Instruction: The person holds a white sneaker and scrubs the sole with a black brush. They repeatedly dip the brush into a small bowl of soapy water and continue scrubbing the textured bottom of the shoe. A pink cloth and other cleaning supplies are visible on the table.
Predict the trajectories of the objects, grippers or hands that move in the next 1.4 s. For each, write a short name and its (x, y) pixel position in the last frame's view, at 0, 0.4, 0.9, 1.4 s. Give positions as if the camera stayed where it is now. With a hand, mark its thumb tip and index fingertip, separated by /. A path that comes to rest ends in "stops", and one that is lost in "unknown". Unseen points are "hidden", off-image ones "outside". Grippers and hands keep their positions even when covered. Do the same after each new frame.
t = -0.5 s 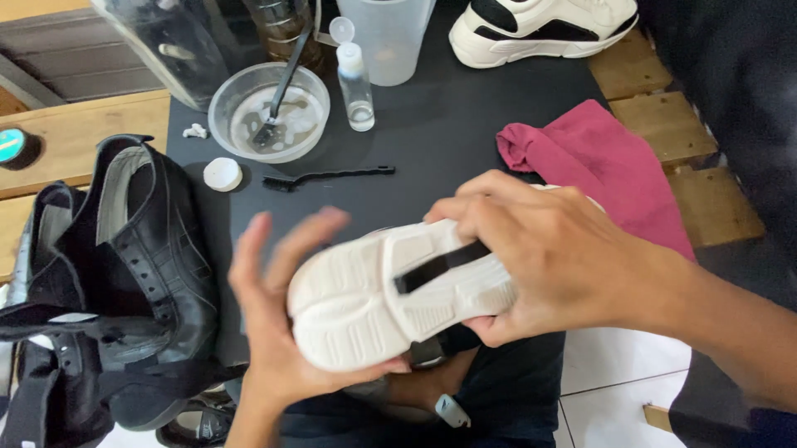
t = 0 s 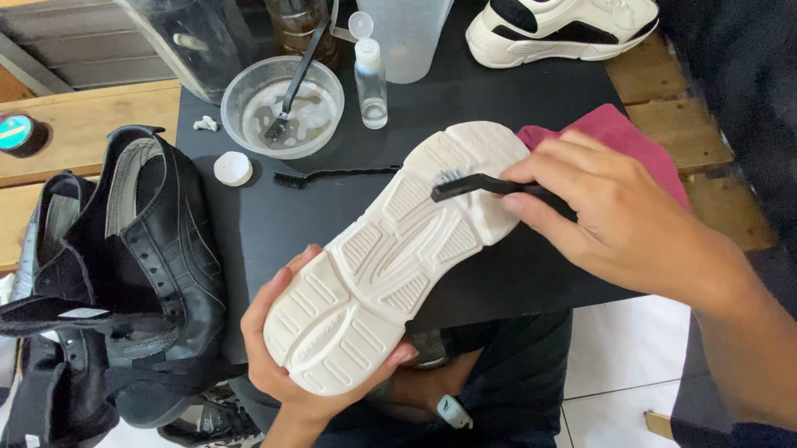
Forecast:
white sneaker with textured sole: (392, 255) (407, 251) (411, 247) (408, 225)
black scrubbing brush with pale bristles: (513, 189) (522, 202) (523, 216) (307, 64)
left hand: (407, 355)/(283, 273) (439, 346)/(303, 305) (436, 343)/(313, 279) (413, 306)/(316, 229)
right hand: (510, 204)/(507, 185) (521, 181)/(550, 203) (480, 189)/(519, 219) (347, 95)/(324, 93)

